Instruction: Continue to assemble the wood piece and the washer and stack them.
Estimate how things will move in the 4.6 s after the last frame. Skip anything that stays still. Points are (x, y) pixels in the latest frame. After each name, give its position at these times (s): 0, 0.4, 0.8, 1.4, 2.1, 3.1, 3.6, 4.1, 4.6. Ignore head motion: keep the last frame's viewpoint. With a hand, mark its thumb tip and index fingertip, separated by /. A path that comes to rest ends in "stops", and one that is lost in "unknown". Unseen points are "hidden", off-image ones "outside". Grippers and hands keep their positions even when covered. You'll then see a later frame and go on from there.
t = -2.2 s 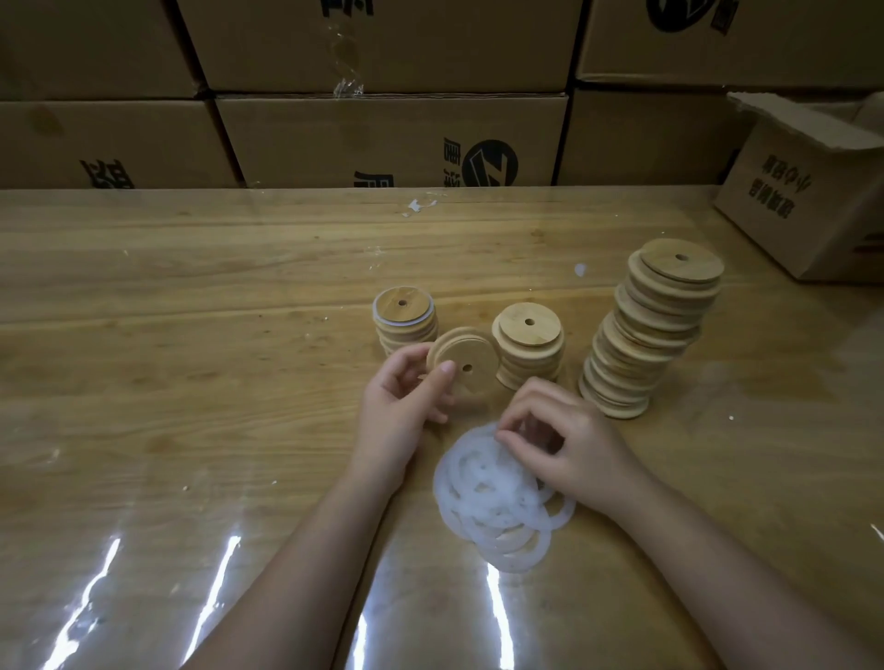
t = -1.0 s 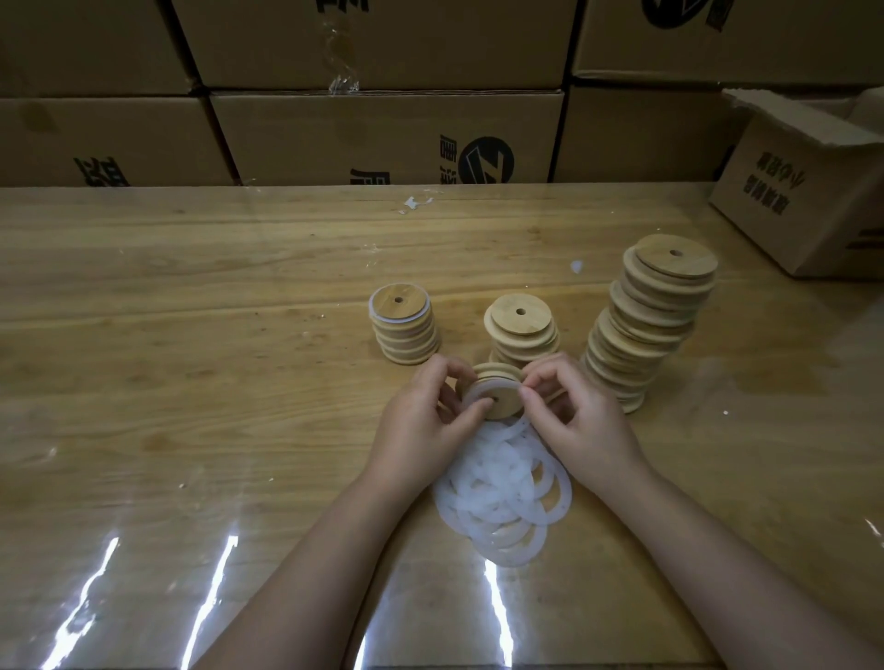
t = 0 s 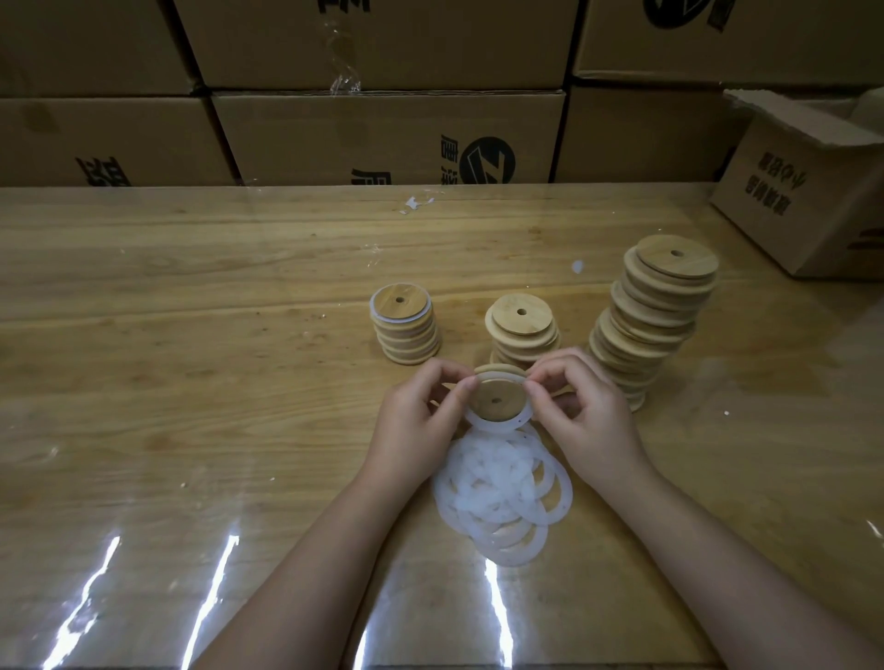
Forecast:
round wooden lid with hole: (497, 395) (496, 394) (490, 397) (486, 395) (481, 389) (495, 396) (491, 393) (480, 400) (477, 398)
translucent white silicone washer: (499, 402) (497, 401) (494, 405) (489, 402) (484, 394) (496, 403) (492, 397) (484, 406) (481, 403)
left hand: (474, 378)/(481, 384) (471, 377)/(472, 382) (479, 383)/(477, 378) (475, 378)/(471, 379) (466, 373)/(461, 374) (485, 386)/(491, 370) (475, 378)/(477, 366) (496, 395)/(488, 370) (485, 388)/(486, 373)
right hand: (527, 384)/(529, 384) (524, 387)/(528, 387) (520, 392)/(524, 394) (520, 393)/(522, 394) (517, 400)/(518, 400) (524, 390)/(526, 387) (524, 395)/(523, 394) (516, 406)/(519, 404) (517, 404)/(514, 401)

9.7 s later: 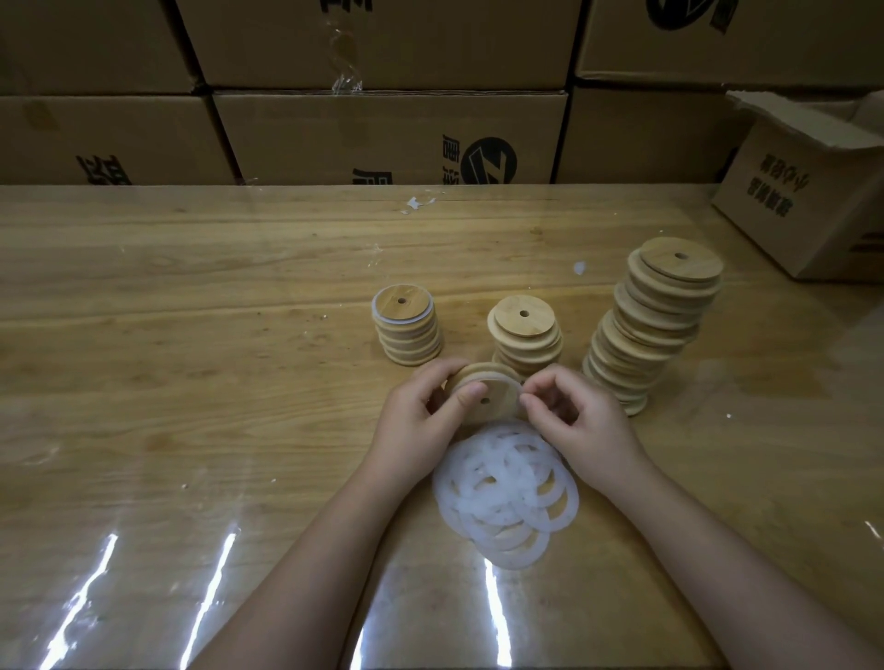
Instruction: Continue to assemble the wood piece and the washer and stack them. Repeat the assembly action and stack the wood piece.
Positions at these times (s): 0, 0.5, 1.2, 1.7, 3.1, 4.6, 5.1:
round wooden lid with hole: (485, 394) (494, 384) (498, 388) (485, 373) (440, 351) (398, 290) (400, 290)
translucent white silicone washer: (486, 398) (495, 389) (498, 392) (485, 376) (440, 354) (398, 293) (400, 293)
left hand: (481, 384)/(488, 371) (487, 398)/(493, 370) (484, 396)/(486, 368) (471, 382)/(471, 365) (432, 361)/(419, 334) (402, 294)/(362, 280) (517, 306)/(483, 317)
right hand: (522, 401)/(520, 402) (531, 388)/(528, 388) (533, 387)/(530, 386) (518, 399)/(520, 404) (526, 396)/(512, 390) (521, 393)/(513, 399) (506, 415)/(502, 413)

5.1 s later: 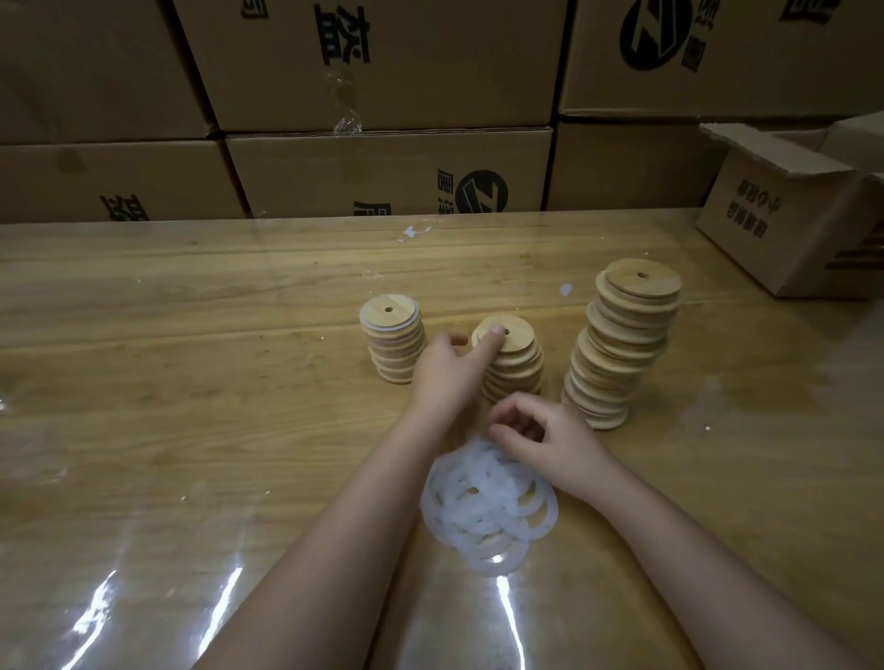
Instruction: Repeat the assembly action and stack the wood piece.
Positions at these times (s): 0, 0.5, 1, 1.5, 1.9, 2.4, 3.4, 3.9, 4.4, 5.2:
round wooden lid with hole: (504, 336) (475, 332) (447, 371) (459, 393) (475, 397) (484, 403) (487, 408) (485, 409) (484, 408) (475, 409)
translucent white silicone washer: hidden hidden (504, 482) (489, 462) (482, 425) (485, 421) (489, 415) (486, 417) (484, 415) (478, 415)
left hand: (499, 325)/(469, 336) (463, 331)/(461, 345) (430, 377)/(430, 368) (446, 387)/(447, 367) (458, 398)/(455, 385) (461, 405)/(476, 408) (463, 395)/(467, 397) (459, 392)/(464, 396) (457, 389)/(462, 399) (464, 395)/(467, 389)
right hand: (490, 428)/(484, 426) (506, 479)/(480, 455) (489, 454)/(493, 452) (488, 434)/(493, 434) (505, 407)/(504, 403) (507, 401)/(510, 401) (514, 397)/(512, 396) (512, 400)/(512, 401) (512, 403)/(511, 402) (506, 409)/(504, 405)

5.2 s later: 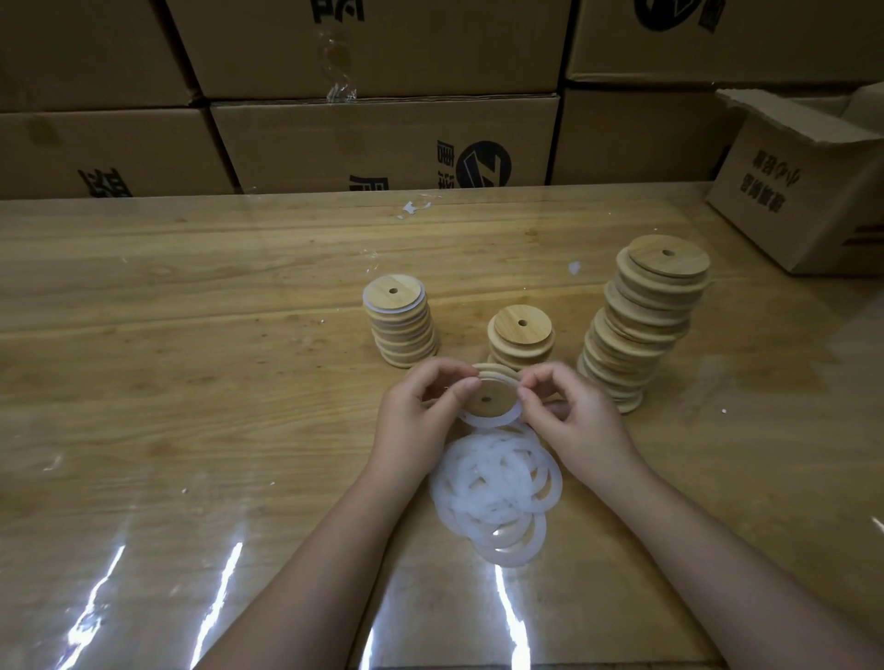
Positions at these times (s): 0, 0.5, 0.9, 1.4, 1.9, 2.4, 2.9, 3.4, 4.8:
left hand: (475, 380)/(479, 374) (464, 373)/(469, 370) (484, 386)/(489, 359) (481, 381)/(486, 361) (471, 380)/(476, 358) (492, 393)/(492, 368) (492, 388)/(495, 364) (486, 388)/(487, 364) (491, 388)/(500, 363)

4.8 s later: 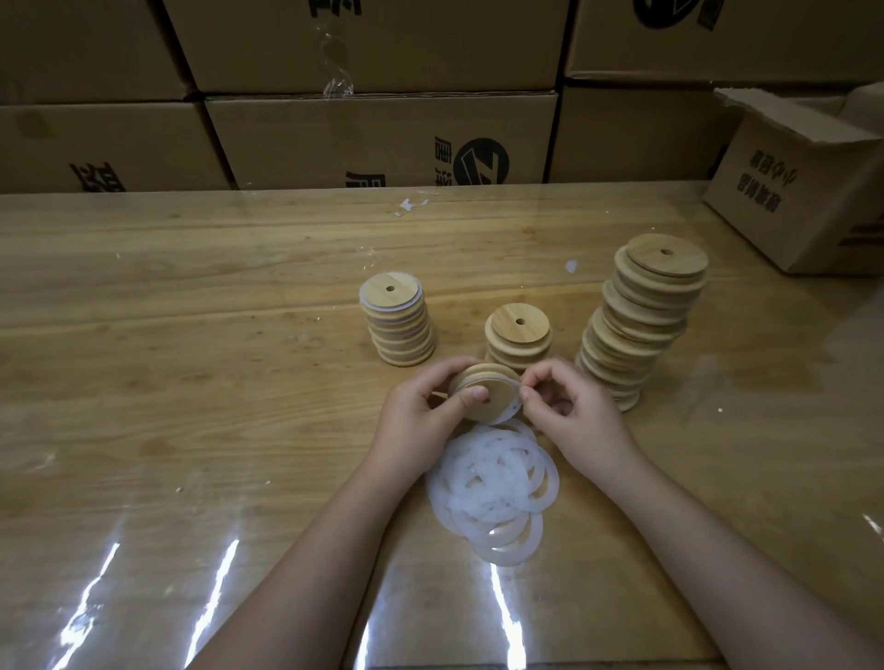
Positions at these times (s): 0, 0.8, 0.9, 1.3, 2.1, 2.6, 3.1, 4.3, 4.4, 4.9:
round wooden lid with hole: (486, 392) (484, 388) (484, 387) (479, 382) (486, 381) (485, 382) (478, 380) (494, 368) (494, 369) (480, 370)
translucent white silicone washer: (489, 397) (487, 393) (487, 391) (481, 385) (486, 385) (485, 383) (478, 383) (494, 371) (494, 372) (480, 373)
left hand: (488, 387)/(497, 362) (478, 382)/(479, 361) (476, 382)/(478, 359) (470, 379)/(470, 357) (471, 385)/(467, 347) (480, 379)/(477, 354) (457, 370)/(460, 355) (463, 390)/(466, 354) (468, 391)/(467, 356) (466, 380)/(457, 345)
right hand: (520, 394)/(519, 394) (519, 394)/(522, 396) (518, 394)/(520, 396) (513, 404)/(515, 403) (522, 391)/(520, 395) (523, 382)/(520, 382) (501, 405)/(502, 360) (512, 395)/(515, 359) (512, 397)/(515, 361) (503, 400)/(501, 378)

